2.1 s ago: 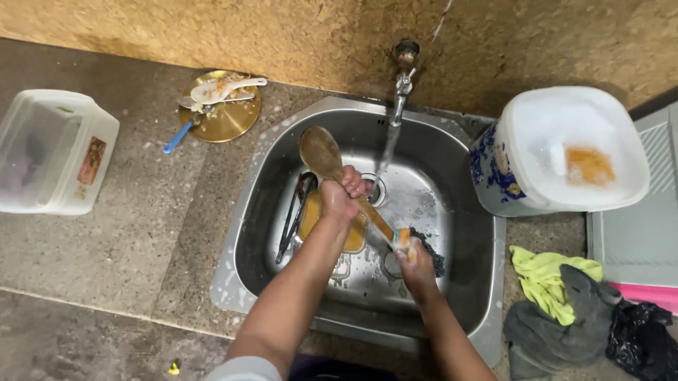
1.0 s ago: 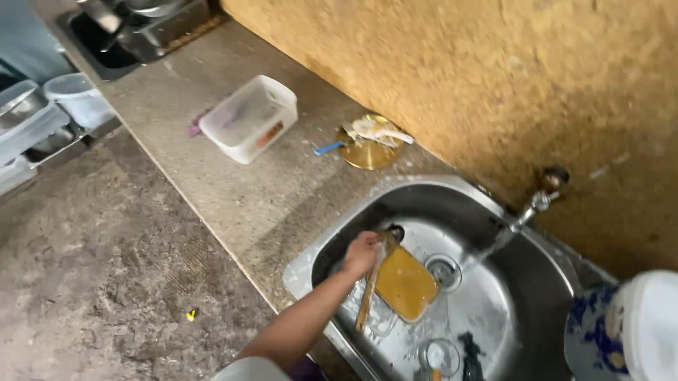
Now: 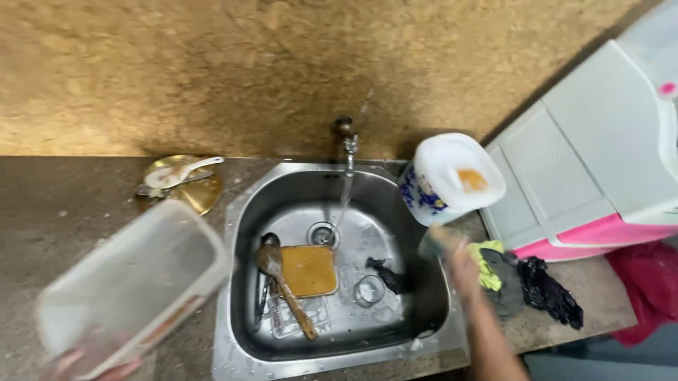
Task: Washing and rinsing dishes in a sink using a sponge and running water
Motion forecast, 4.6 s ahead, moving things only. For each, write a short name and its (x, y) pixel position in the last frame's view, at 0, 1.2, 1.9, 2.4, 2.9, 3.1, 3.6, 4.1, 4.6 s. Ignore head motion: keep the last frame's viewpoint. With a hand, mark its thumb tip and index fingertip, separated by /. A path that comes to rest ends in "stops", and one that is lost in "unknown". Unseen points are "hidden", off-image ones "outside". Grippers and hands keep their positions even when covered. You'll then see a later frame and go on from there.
orange dish sponge: (436, 242) (291, 245) (271, 290) (302, 284) (292, 299) (284, 306) (283, 285) (303, 286) (281, 304)
clear plastic container: (132, 291) (303, 255) (292, 266) (285, 245) (300, 245) (297, 250) (297, 264) (293, 267) (285, 248)
left hand: (95, 328)/(128, 325) (269, 272)/(247, 263) (253, 267)/(224, 251) (273, 253)/(224, 246) (284, 252)/(252, 245) (278, 249)/(248, 241) (259, 253)/(221, 244) (263, 244)/(226, 237) (267, 255)/(236, 252)
right hand: (456, 246)/(446, 251) (291, 273)/(287, 258) (280, 304)/(272, 297) (297, 298)/(302, 288) (287, 309)/(288, 302) (291, 317)/(285, 306) (289, 305)/(286, 296) (304, 308)/(297, 295) (282, 311)/(283, 308)

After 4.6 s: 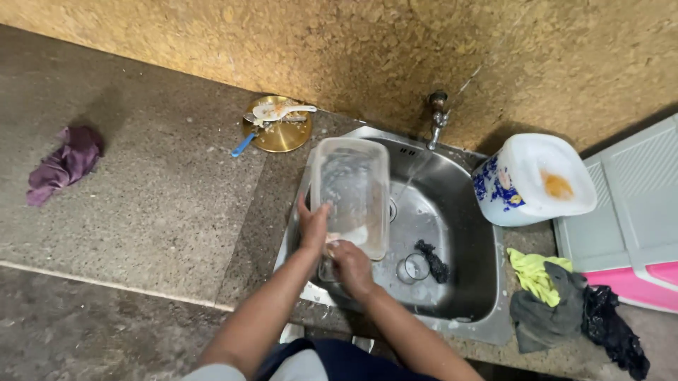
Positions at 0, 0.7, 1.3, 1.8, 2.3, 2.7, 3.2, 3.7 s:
orange dish sponge: (333, 246) (342, 233) (326, 247) (328, 211) (323, 246) (399, 244) (379, 222) (364, 245)
clear plastic container: (351, 197) (361, 196) (361, 222) (375, 229) (361, 223) (351, 245) (354, 226) (389, 229)
left hand: (333, 198)/(305, 191) (342, 206)/(303, 189) (327, 202)/(306, 186) (340, 213)/(323, 198) (327, 206)/(316, 192) (316, 196)/(318, 196) (349, 198)/(350, 205) (352, 204)/(352, 220)
right hand: (333, 251)/(334, 250) (333, 250)/(341, 243) (325, 263)/(327, 252) (345, 205)/(342, 208) (325, 255)/(328, 251) (393, 274)/(390, 252) (366, 236)/(372, 217) (367, 247)/(376, 231)

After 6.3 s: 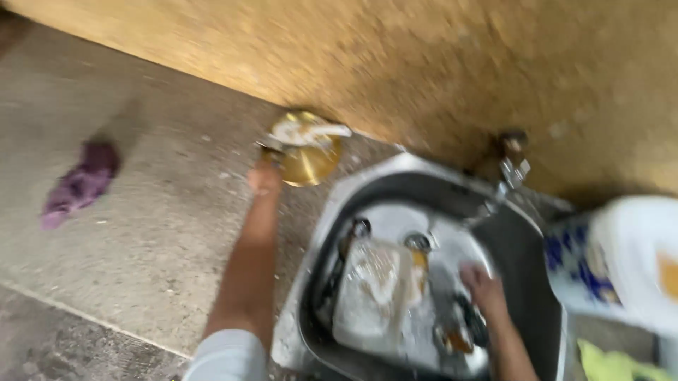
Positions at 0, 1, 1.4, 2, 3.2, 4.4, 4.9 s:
orange dish sponge: (457, 341) (457, 341) (457, 341) (457, 341) (435, 336) (456, 283) (459, 287)
gold metal plate: (303, 150) (431, 249) (432, 252) (433, 257) (427, 248) stops
white rice paddle: (307, 132) (440, 223) (450, 232) (462, 245) (438, 232) (434, 239) (434, 239)
bunch of metal cutlery, one with a blue handle: (271, 150) (409, 227) (427, 219) (448, 245) (440, 263) (450, 298) (436, 310)
left hand: (258, 167)/(255, 169) (400, 236)/(395, 224) (415, 232)/(408, 226) (431, 237)/(426, 246) (434, 265)/(438, 271) (450, 294)/(449, 290) (434, 308)/(435, 311)
right hand: (460, 274)/(462, 274) (479, 256)/(466, 262) (388, 301)/(387, 305) (458, 291)/(453, 289) (431, 337)/(432, 340) (462, 273)/(465, 260) (459, 281)/(472, 277)

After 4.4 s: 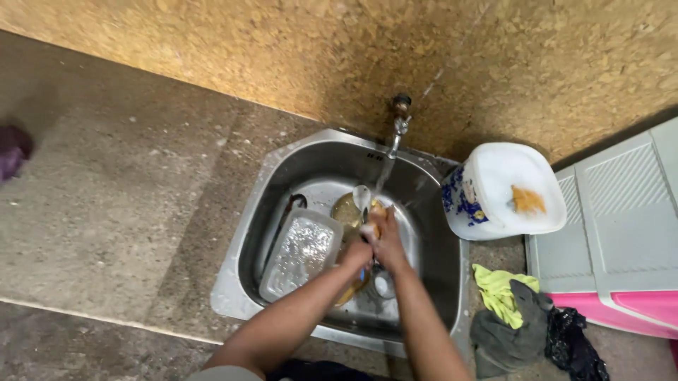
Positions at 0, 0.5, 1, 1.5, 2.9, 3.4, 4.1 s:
orange dish sponge: (372, 228) (378, 241) (375, 246) (412, 259) (437, 234) (410, 234) (394, 248)
bunch of metal cutlery, one with a blue handle: (370, 243) (362, 247) (355, 248) (360, 255) (377, 255) (389, 246) (377, 252)
left hand: (372, 245)/(372, 243) (358, 255)/(360, 258) (349, 260)/(350, 262) (349, 272)/(349, 274) (369, 267)/(370, 268) (381, 258)/(378, 263) (379, 261)/(374, 259)
right hand: (374, 217)/(378, 209) (380, 235)/(390, 230) (375, 238)/(383, 235) (421, 241)/(420, 254) (453, 228)/(446, 219) (397, 232)/(406, 230) (387, 227)/(394, 227)

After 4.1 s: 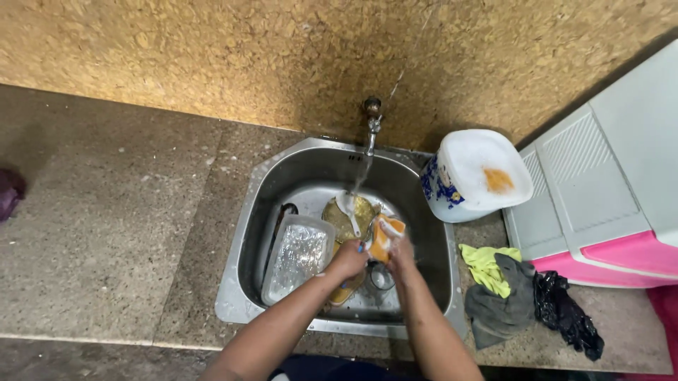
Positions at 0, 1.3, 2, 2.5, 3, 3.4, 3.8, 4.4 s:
orange dish sponge: (385, 237) (376, 241) (382, 245) (371, 240) (395, 231) (373, 244) (360, 272) (362, 271)
bunch of metal cutlery, one with a blue handle: (370, 243) (366, 243) (363, 256) (371, 242) (392, 245) (388, 225) (354, 231) (295, 266)
left hand: (372, 251)/(368, 251) (363, 252)/(362, 254) (372, 253)/(366, 266) (353, 253)/(356, 252) (372, 253)/(370, 267) (375, 254)/(381, 251) (362, 223)/(363, 234) (300, 245)/(299, 250)
right hand: (375, 219)/(382, 219) (383, 230)/(377, 223) (397, 210)/(381, 208) (372, 217)/(368, 221) (399, 220)/(397, 218) (371, 232)/(372, 232) (350, 262)/(346, 260) (357, 269)/(361, 263)

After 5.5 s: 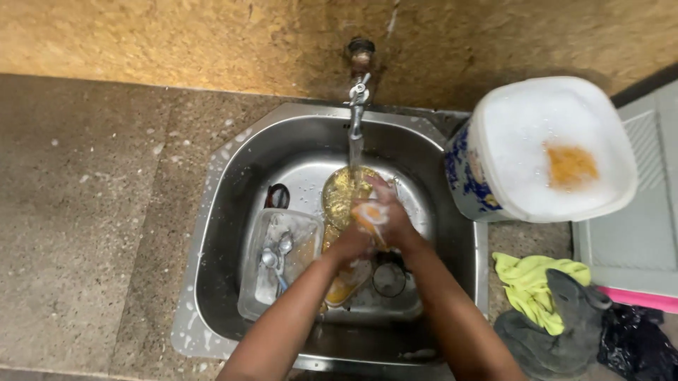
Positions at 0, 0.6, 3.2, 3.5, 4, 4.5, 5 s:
orange dish sponge: (370, 219) (381, 213) (385, 221) (337, 236) (367, 226) (330, 235) (341, 251)
gold metal plate: (351, 195) (351, 195) (369, 216) (363, 234) (348, 251) (354, 249) (320, 234)
white rice paddle: (367, 220) (367, 233) (292, 276) (292, 276) (292, 276) (292, 276) hidden
left hand: (378, 226)/(376, 224) (370, 250)/(373, 254) (372, 243)/(353, 219) (353, 266)/(348, 255) (342, 279)/(345, 271) (335, 280)/(337, 263) (293, 237)/(299, 234)
right hand: (394, 182)/(382, 175) (379, 208)/(373, 195) (389, 204)/(402, 199) (343, 234)/(341, 208) (364, 221)/(360, 211) (334, 250)/(329, 242) (336, 269)/(332, 243)

